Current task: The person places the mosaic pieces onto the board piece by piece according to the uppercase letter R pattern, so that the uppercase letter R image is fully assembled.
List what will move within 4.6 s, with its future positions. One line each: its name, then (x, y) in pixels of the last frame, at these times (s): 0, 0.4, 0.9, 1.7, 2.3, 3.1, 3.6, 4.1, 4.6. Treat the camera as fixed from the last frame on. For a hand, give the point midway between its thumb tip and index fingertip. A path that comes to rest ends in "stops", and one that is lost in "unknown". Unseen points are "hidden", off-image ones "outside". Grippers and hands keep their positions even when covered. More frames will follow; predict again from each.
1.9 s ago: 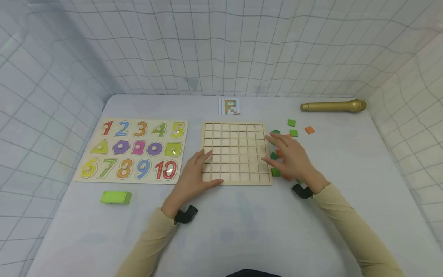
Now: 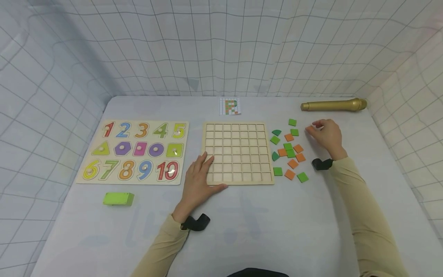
orange square mosaic tile: (310, 129) (310, 129) (308, 127) (245, 122) (227, 132) stops
right hand: (303, 127) (304, 130) (301, 128) (238, 122) (219, 132) (221, 132) (221, 132) (237, 119) (263, 104)

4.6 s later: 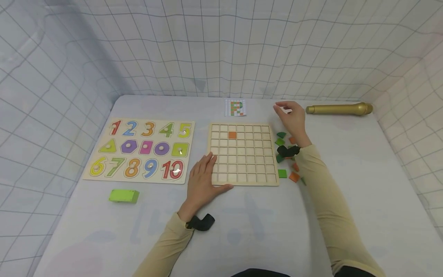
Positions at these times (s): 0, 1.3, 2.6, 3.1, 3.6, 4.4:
green square mosaic tile: hidden (298, 125) (255, 125) (232, 137) (232, 141) (232, 143)
right hand: (269, 106) (288, 124) (247, 127) (227, 136) (225, 140) (225, 142)

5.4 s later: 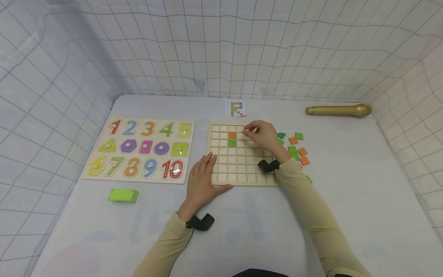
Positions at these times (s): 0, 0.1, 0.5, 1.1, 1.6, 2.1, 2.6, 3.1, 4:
orange square mosaic tile: (293, 141) (293, 141) (293, 141) (293, 141) (292, 140) (292, 140) (291, 137) (255, 136) (232, 149)
right hand: (237, 131) (241, 128) (262, 121) (282, 127) (285, 138) (285, 140) (282, 137) (247, 139) (225, 149)

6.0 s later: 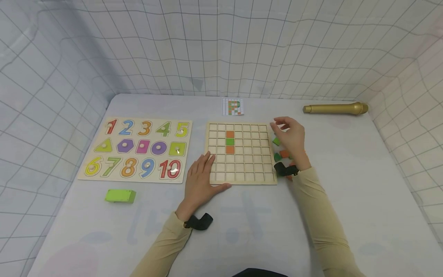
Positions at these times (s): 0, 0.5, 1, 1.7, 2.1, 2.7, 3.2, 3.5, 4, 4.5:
green square mosaic tile: (276, 142) (276, 142) (277, 141) (276, 138) (256, 140) (233, 152) (230, 156) stops
right hand: (265, 123) (270, 134) (271, 142) (269, 138) (250, 141) (226, 153) (224, 155) stops

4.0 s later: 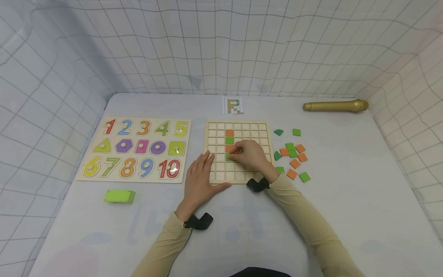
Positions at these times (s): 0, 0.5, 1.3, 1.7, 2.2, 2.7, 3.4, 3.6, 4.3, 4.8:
orange square mosaic tile: (300, 148) (300, 148) (300, 148) (300, 148) (300, 148) (300, 148) (300, 148) (299, 147) (300, 147) (286, 142)
right hand: (222, 156) (222, 157) (228, 150) (241, 139) (267, 128) (284, 131) (291, 142) (292, 145) (294, 146) (278, 142)

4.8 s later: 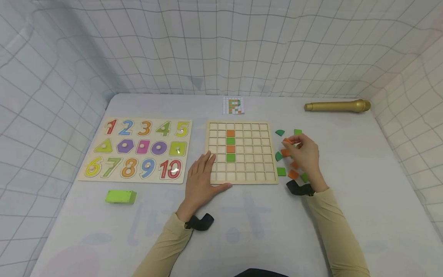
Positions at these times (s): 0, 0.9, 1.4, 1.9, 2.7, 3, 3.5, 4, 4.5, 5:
orange square mosaic tile: (287, 142) (239, 157) (231, 163) stops
right hand: (279, 142) (231, 158) (224, 163) (225, 165) (226, 166) (226, 166) (230, 162) (259, 135) (285, 121) (290, 127)

